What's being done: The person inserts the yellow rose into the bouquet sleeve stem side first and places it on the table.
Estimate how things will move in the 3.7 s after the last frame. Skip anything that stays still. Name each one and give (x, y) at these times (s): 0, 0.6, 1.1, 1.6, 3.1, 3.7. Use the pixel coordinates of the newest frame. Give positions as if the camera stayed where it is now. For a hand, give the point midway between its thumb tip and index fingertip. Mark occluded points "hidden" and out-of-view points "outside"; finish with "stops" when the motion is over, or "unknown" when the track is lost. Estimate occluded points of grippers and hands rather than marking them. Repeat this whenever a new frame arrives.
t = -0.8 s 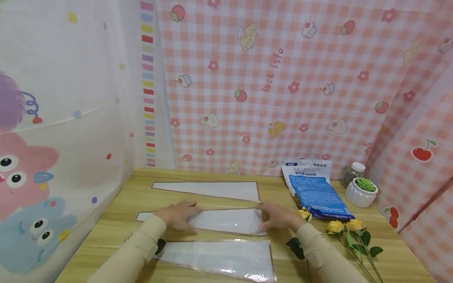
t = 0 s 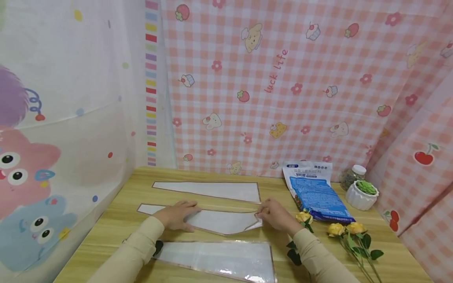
clear tapered bouquet sleeve: (211, 221) (218, 210) (217, 210) (215, 209) (184, 213) (187, 214)
left hand: (199, 216) (219, 205) (220, 205) (217, 204) (236, 215) (239, 213)
right hand: (256, 212) (252, 194) (251, 195) (243, 203) (240, 203) (239, 209)

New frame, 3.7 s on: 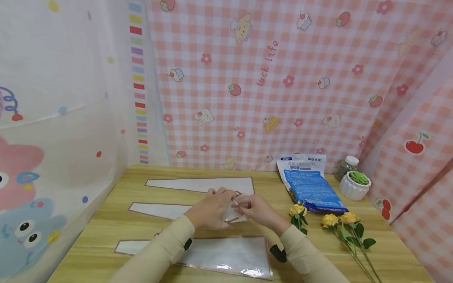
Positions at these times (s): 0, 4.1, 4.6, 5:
clear tapered bouquet sleeve: (180, 211) (150, 227) stops
yellow rose with stem: (358, 237) hidden hidden (378, 208)
left hand: (233, 208) (221, 206) stops

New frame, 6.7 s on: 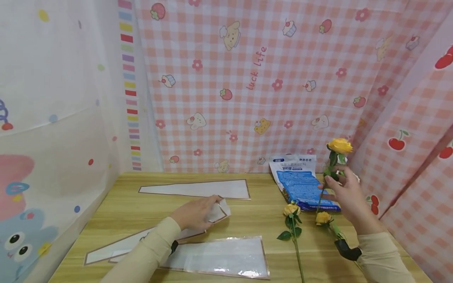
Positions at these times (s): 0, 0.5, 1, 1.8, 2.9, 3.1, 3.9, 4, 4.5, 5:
yellow rose with stem: (330, 171) (311, 165) (301, 163) (297, 164) (287, 167) (283, 168) (273, 170) (272, 171) (267, 174) (265, 176)
left hand: (217, 209) (218, 208) (219, 208) (221, 209) (225, 210) stops
right hand: (321, 170) (303, 165) (296, 161) (290, 162) (281, 166) (277, 167) (268, 170) (266, 170) (262, 171) (261, 175)

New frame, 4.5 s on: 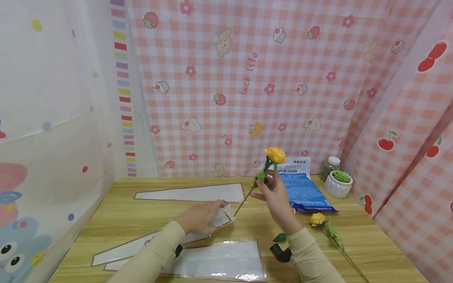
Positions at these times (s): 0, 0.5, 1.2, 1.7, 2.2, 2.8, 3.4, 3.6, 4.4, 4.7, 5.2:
yellow rose with stem: (261, 176) (259, 178) (257, 184) (259, 184) (259, 188) (260, 191) (261, 196) (263, 199) (263, 204) (262, 206) (261, 209)
right hand: (256, 174) (255, 177) (255, 182) (271, 174) (272, 172) (274, 174) (279, 182) (279, 185) (283, 188) (283, 192) (282, 196)

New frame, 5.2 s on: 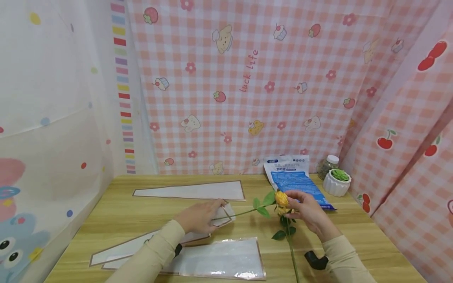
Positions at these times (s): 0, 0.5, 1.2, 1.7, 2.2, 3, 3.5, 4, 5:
yellow rose with stem: (260, 207) (256, 207) (254, 209) (250, 209) (247, 210) (243, 209) (240, 210) (238, 210) (234, 211)
right hand: (281, 194) (277, 195) (273, 195) (271, 195) (268, 196) (263, 197) (261, 197) (259, 197) (254, 199)

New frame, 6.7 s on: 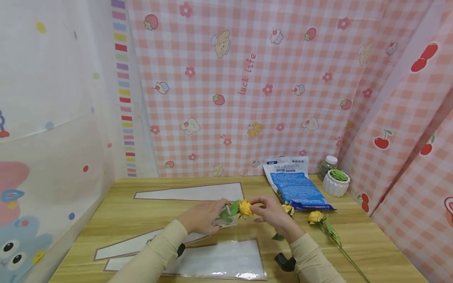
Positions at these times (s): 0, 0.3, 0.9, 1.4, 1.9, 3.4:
clear tapered bouquet sleeve: (143, 240) (145, 239) (146, 236) (148, 234) (149, 234) (153, 230)
right hand: (247, 202) (247, 204) (245, 204) (244, 205) (242, 206) (240, 208)

